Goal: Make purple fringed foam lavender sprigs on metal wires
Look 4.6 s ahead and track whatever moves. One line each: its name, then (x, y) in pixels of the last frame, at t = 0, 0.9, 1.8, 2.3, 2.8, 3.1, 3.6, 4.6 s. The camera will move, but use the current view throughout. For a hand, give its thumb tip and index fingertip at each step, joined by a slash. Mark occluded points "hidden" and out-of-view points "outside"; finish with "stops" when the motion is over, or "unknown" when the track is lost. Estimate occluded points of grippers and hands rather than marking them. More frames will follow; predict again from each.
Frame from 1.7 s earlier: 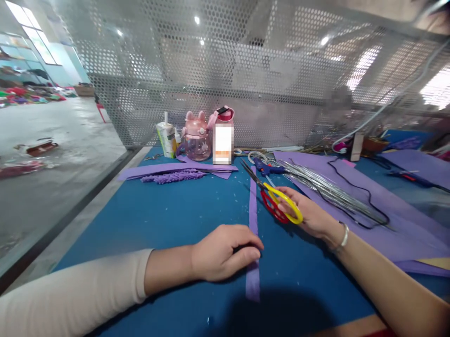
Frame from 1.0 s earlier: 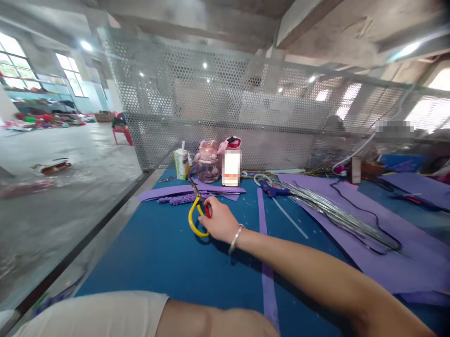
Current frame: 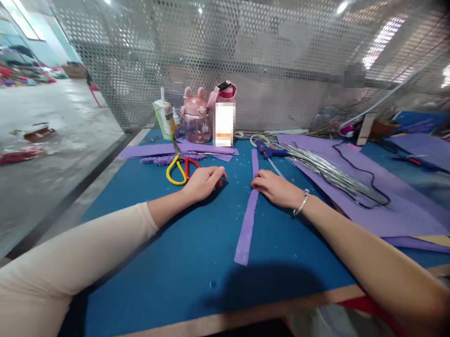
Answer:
purple fringed foam strip: (252, 204) (215, 219) (217, 219) (216, 219) (219, 211) (220, 210) (219, 211) (219, 204)
thin metal wire: hidden hidden hidden hidden (240, 182) (241, 181) (241, 180) (252, 194)
thin metal wire: hidden hidden hidden hidden (242, 190) (243, 189) (243, 188) (309, 209)
left hand: (225, 169)/(226, 181) (229, 201)/(241, 199) (225, 195)/(236, 195) (226, 195)/(237, 195) (231, 172)/(234, 180) (231, 171)/(233, 178) (226, 166)/(229, 169) (225, 168)/(226, 174)
right hand: (257, 187)/(252, 191) (318, 165)/(319, 162) (315, 166)/(315, 164) (321, 141)/(320, 143) (252, 187)/(251, 192) (253, 186)/(251, 191) (252, 184)/(253, 192) (300, 179)/(299, 179)

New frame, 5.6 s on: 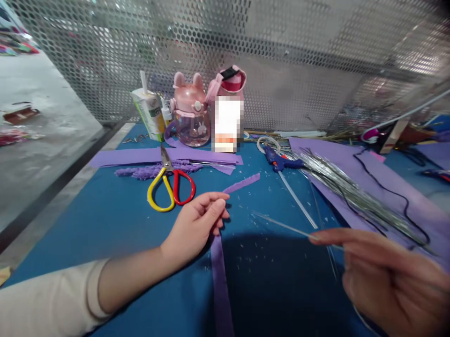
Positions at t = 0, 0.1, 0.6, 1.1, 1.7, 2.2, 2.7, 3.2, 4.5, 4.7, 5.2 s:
purple fringed foam strip: (217, 253) (217, 255) (230, 292) (231, 326) (245, 336) outside outside outside (266, 291) (258, 278) (265, 297)
thin metal wire: (309, 236) (341, 230) (357, 181) (367, 210) (357, 209) (344, 208) (239, 233) (224, 247) (284, 196) (287, 157) (315, 164)
left hand: (226, 202)/(229, 198) (228, 206)/(229, 198) (219, 278)/(228, 286) outside outside outside outside unknown
right hand: (323, 254)/(307, 242) (312, 235)/(298, 229) (292, 207)/(285, 208) (305, 228)/(295, 225) (306, 229)/(295, 226) (302, 235)/(293, 232) (231, 239)/(239, 263) (220, 262)/(228, 295) (290, 231)/(294, 253) (270, 201)/(266, 217) (289, 202)/(281, 218)

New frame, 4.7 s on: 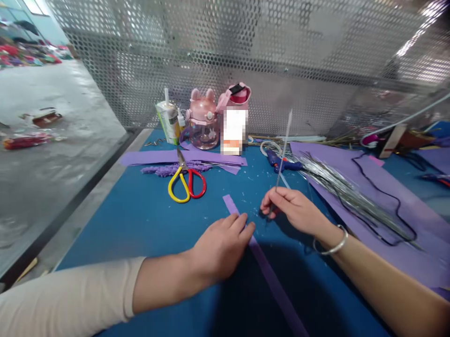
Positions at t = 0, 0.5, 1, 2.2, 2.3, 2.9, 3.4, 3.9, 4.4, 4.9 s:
purple fringed foam strip: (259, 255) (263, 269) (273, 279) (253, 247) (253, 248) (254, 252) (248, 244) (242, 231) (247, 236) (247, 236)
blue hot glue gun: (280, 164) (280, 164) (280, 164) (280, 164) (280, 164) (280, 164) (278, 163) (283, 162) (277, 185) (290, 171)
white tape ring: (270, 149) (270, 149) (270, 149) (270, 149) (270, 149) (270, 149) (270, 149) (269, 155) (258, 172) (257, 174)
thin metal wire: (283, 159) (308, 161) (305, 237) (298, 158) (292, 165) (259, 213) (234, 249) stops
left hand: (242, 243)/(255, 226) (235, 234)/(236, 236) (230, 230)/(235, 230) (234, 228)/(236, 231) (236, 230)/(237, 231) (246, 244)/(251, 241) (227, 223)/(223, 225) (230, 220)/(230, 218) (247, 189)/(241, 192) (246, 185)/(254, 178)
right hand: (269, 193)/(266, 207) (284, 195)/(278, 208) (324, 308)/(322, 335) (275, 193)/(270, 205) (283, 191)/(274, 200) (258, 230)/(254, 234) (292, 168)/(282, 157) (283, 168)/(282, 165) (279, 188)/(272, 183) (288, 176)/(285, 173)

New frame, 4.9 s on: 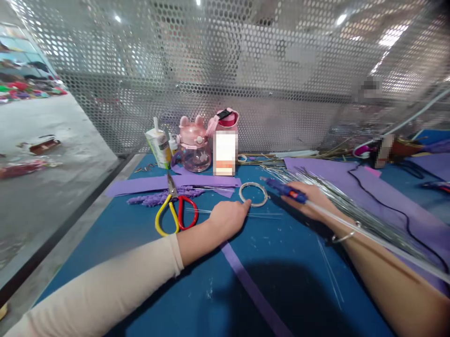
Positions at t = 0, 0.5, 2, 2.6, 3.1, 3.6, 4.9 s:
purple fringed foam strip: (247, 284) (257, 294) (242, 284) (241, 285) (242, 285) stops
blue hot glue gun: (287, 192) hidden (256, 224) (256, 225) (254, 235) hidden (257, 231)
left hand: (242, 210)/(250, 201) (237, 263)/(238, 256) (212, 262)/(224, 249) (206, 264)/(222, 250) (210, 262)/(223, 245) (211, 261)/(220, 249) (213, 260)/(219, 250)

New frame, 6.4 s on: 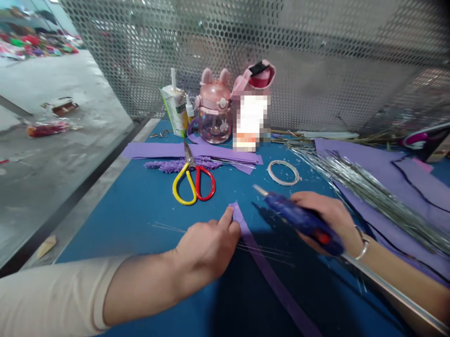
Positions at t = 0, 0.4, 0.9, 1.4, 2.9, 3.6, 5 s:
purple fringed foam strip: (263, 264) (268, 270) (266, 269) (265, 268) (278, 279) (270, 270) (283, 261)
blue hot glue gun: hidden (278, 225) (315, 200) (287, 167) (292, 168) stops
thin metal wire: (238, 245) (238, 245) (238, 245) (238, 245) (288, 216) (292, 221) (297, 223)
left hand: (231, 234)/(233, 231) (228, 236)/(236, 222) (229, 235)/(235, 224) (228, 234)/(234, 227) (256, 208)/(251, 202) (230, 205)/(231, 208) (249, 211)/(252, 219)

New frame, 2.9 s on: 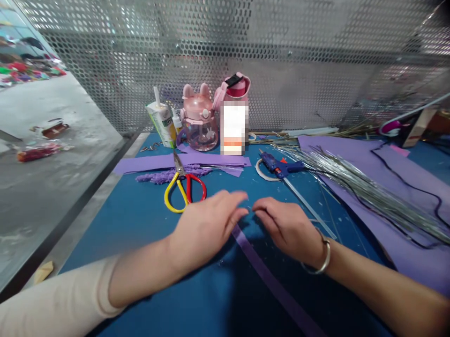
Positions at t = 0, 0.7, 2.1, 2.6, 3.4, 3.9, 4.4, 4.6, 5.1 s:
purple fringed foam strip: (263, 271) (261, 266) (269, 255) (279, 258) (285, 275) (286, 274) (283, 267) stops
thin metal wire: (274, 213) (280, 217) (283, 218) (287, 220) (293, 230) (293, 229) (295, 223) stops
left hand: (240, 209)/(238, 204) (220, 209)/(222, 211) (237, 212)/(240, 220) (238, 214)/(241, 206) (234, 218)/(236, 219) (237, 216)/(237, 205) (218, 199)/(216, 195) (218, 200)/(217, 197) (226, 202)/(221, 182)
right hand: (257, 213)/(251, 210) (261, 217)/(255, 219) (261, 219)/(252, 219) (262, 219)/(249, 214) (258, 228)/(246, 222) (260, 226)/(249, 221) (265, 220)/(253, 213) stops

